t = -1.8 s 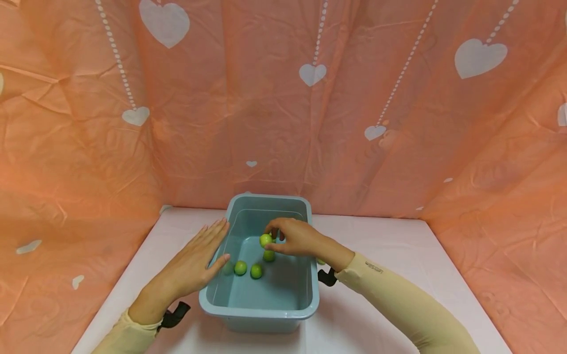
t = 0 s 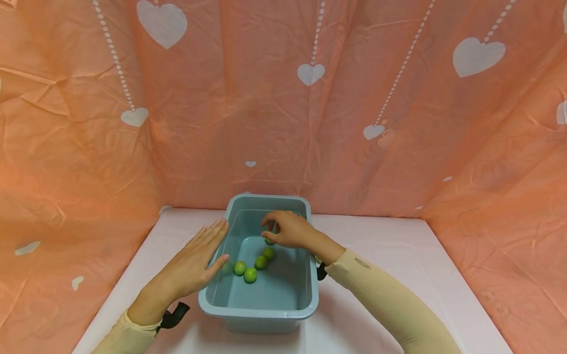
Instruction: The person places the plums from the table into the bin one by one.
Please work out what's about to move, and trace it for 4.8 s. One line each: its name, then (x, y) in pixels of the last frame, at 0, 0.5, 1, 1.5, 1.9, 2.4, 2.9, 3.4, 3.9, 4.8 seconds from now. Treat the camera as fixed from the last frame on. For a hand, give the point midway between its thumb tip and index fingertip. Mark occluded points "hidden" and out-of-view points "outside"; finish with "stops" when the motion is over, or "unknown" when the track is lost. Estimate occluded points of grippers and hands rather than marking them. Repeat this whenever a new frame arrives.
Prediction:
green plum: (321, 258) (321, 258) (321, 258) (321, 258) (321, 258) (321, 258) (322, 256) (322, 256) (321, 256) (322, 241)
right hand: (259, 232) (278, 221) (306, 218) (319, 233) (322, 244) (322, 254) (319, 258) (318, 258) (320, 257) (320, 244)

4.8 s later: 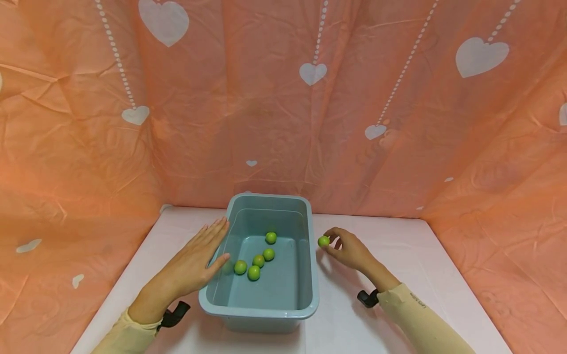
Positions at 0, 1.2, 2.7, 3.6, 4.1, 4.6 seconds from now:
green plum: (323, 241) (324, 220) (289, 211) (265, 230) (264, 233) hidden
right hand: (320, 243) (320, 222) (284, 215) (262, 232) (260, 236) unknown

